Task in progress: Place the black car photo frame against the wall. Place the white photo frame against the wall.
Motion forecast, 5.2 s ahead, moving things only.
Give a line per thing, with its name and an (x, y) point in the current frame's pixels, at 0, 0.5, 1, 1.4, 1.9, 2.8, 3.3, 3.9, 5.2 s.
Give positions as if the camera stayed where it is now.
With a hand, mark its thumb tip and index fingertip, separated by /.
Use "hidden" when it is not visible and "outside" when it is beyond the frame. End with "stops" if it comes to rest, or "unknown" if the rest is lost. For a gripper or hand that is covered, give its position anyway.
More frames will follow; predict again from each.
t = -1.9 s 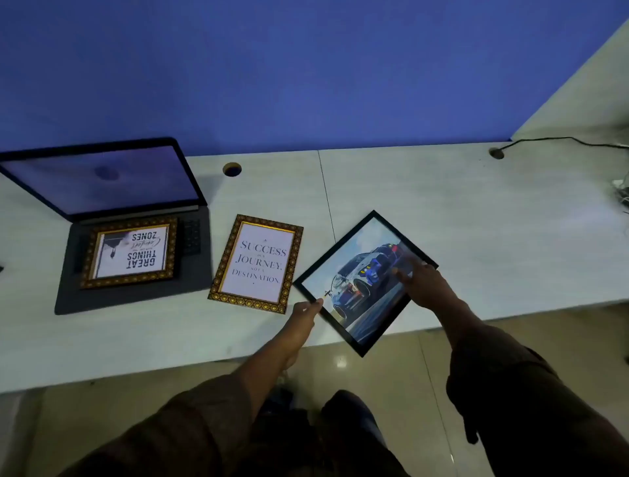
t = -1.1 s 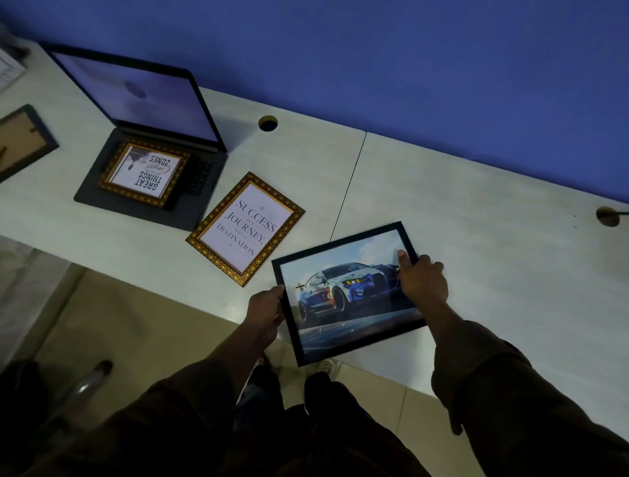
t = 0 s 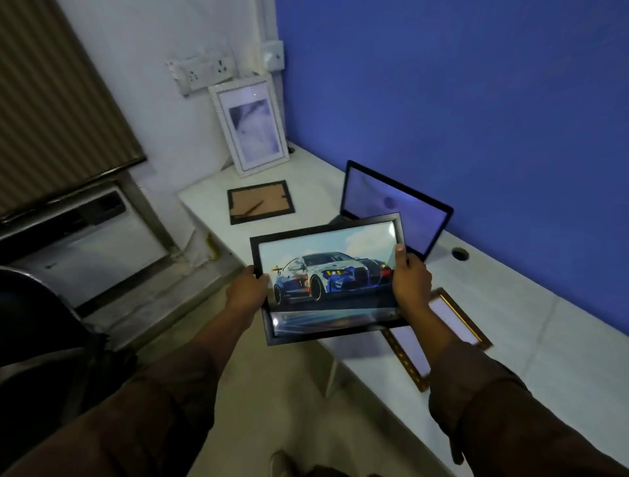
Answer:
black car photo frame: (331, 278) (275, 175) (297, 101) (336, 134) (349, 158) (348, 146) stops
white patterned 'Small Steps' photo frame: (252, 125) (252, 125) (252, 125) (252, 125) (252, 125) (252, 125) (250, 123) (252, 127) (297, 136)
left hand: (266, 273)/(268, 271) (208, 171)/(211, 159) (241, 91)/(245, 74) (293, 113)/(298, 110) (315, 130)/(319, 132) (302, 137)/(297, 134) (242, 145)/(232, 145) (234, 139)/(236, 139) (290, 103)/(287, 95)
right hand: (401, 242)/(391, 258) (333, 144)/(327, 154) (335, 73)/(348, 91) (353, 106)/(366, 133) (359, 132)/(377, 163) (339, 138)/(364, 132) (274, 127)/(290, 121) (272, 116)/(278, 107) (306, 107)/(319, 108)

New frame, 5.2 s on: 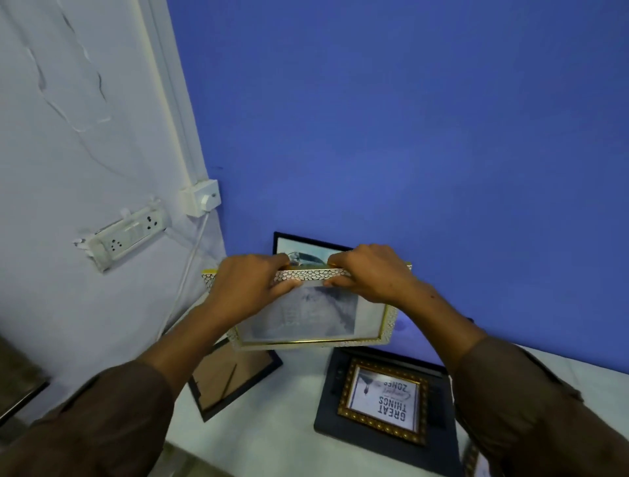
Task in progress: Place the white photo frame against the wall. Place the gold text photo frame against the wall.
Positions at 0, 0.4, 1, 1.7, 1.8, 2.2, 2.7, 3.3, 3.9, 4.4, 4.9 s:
white patterned 'Small Steps' photo frame: (310, 307) (375, 248) (563, 269) (603, 316) (601, 315) (587, 316) (538, 304) stops
gold 'Success is a Journey' photo frame: (478, 464) (478, 464) (478, 464) (478, 464) (478, 464) (478, 464) (478, 464) (478, 464) (478, 464) outside (494, 465)
left hand: (301, 278)/(286, 264) (306, 245)/(271, 193) (485, 313)/(476, 293) (527, 327)/(525, 312) (534, 335)/(524, 311) (544, 334)/(519, 306) (520, 320)/(490, 302) (508, 327)/(478, 309) (519, 423)/(470, 410) (509, 459)/(481, 461) (484, 456)/(486, 437)
right hand: (324, 279)/(337, 274) (422, 237)/(450, 250) outside outside outside (625, 343)/outside (567, 331)/(578, 326) (571, 337)/(586, 327) (580, 439)/(588, 432) outside outside

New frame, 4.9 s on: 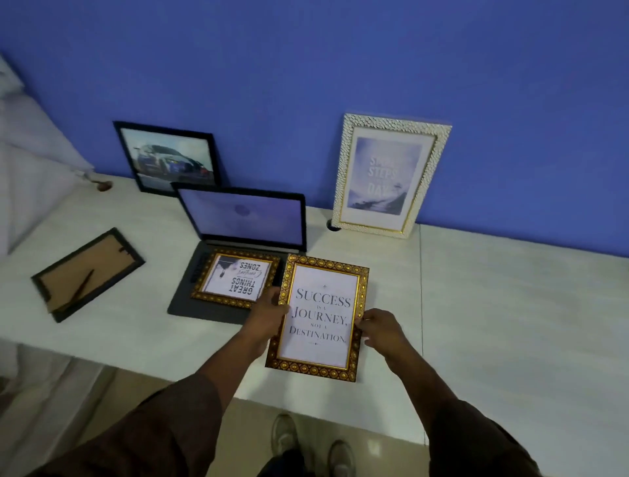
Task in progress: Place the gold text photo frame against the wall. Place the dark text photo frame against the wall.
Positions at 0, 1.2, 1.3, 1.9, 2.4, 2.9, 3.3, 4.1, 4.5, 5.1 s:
gold 'Success is a Journey' photo frame: (319, 317) (23, 284) (10, 271) (23, 215) (51, 193) (57, 203) (58, 204) (57, 198) stops
dark 'Stay Focused' photo frame: (87, 273) (87, 273) (87, 273) (87, 273) (87, 273) (87, 273) (87, 273) (81, 272) (72, 267) (8, 241)
left hand: (286, 311)/(293, 296) outside outside outside (12, 203)/outside (21, 209)/(4, 204) (15, 214)/outside (40, 277)/(47, 288) (21, 278)/(33, 282) outside
right hand: (356, 322)/(354, 324) (42, 260)/(40, 263) (27, 246)/(22, 249) (30, 188)/(36, 187) (52, 175)/(58, 167) (54, 182)/(60, 170) (62, 188)/(80, 171) (107, 247)/(126, 245) (110, 242)/(119, 240) (25, 253)/(29, 240)

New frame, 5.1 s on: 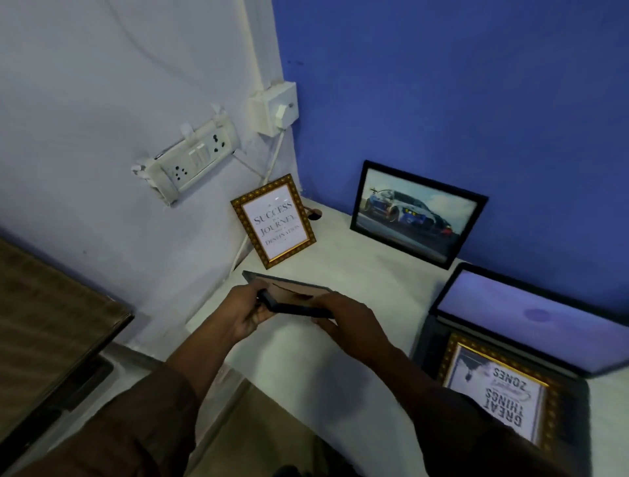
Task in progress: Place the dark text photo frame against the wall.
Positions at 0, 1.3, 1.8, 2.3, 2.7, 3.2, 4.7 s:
dark 'Stay Focused' photo frame: (290, 295) (495, 423) outside outside outside outside outside
left hand: (267, 285)/(272, 285) (432, 413)/(435, 411) outside outside outside outside outside
right hand: (312, 319)/(310, 300) outside outside outside outside outside outside

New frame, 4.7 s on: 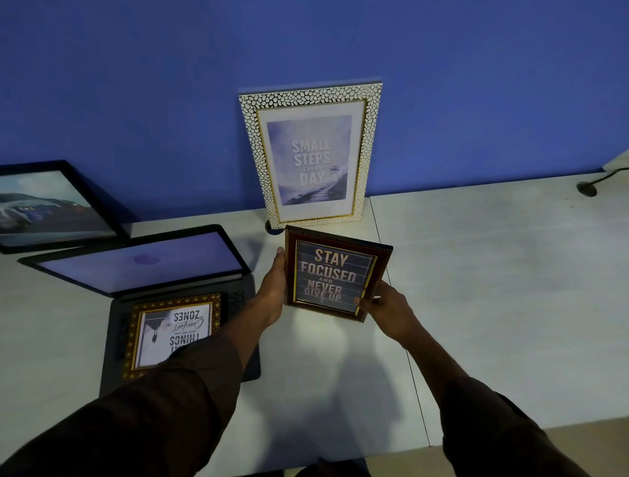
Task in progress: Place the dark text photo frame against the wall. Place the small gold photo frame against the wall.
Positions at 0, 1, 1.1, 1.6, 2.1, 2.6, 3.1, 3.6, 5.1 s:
dark 'Stay Focused' photo frame: (333, 274) (355, 264) (355, 264) (355, 264) (355, 264) (355, 264) (355, 264) (355, 264) hidden
small gold 'Great Things' photo frame: (174, 335) (174, 335) (174, 335) (174, 335) (179, 336) (131, 365) (2, 474) outside outside
left hand: (282, 249)/(308, 259) (212, 317)/(239, 320) (184, 335)/(214, 338) (59, 394)/(92, 382) (107, 359)/(120, 357) (71, 364)/(49, 346) outside outside outside
right hand: (357, 296)/(358, 284) (334, 358)/(355, 345) (301, 370)/(323, 355) (199, 370)/(221, 349) (197, 358)/(214, 344) (150, 365)/(155, 356) outside outside outside

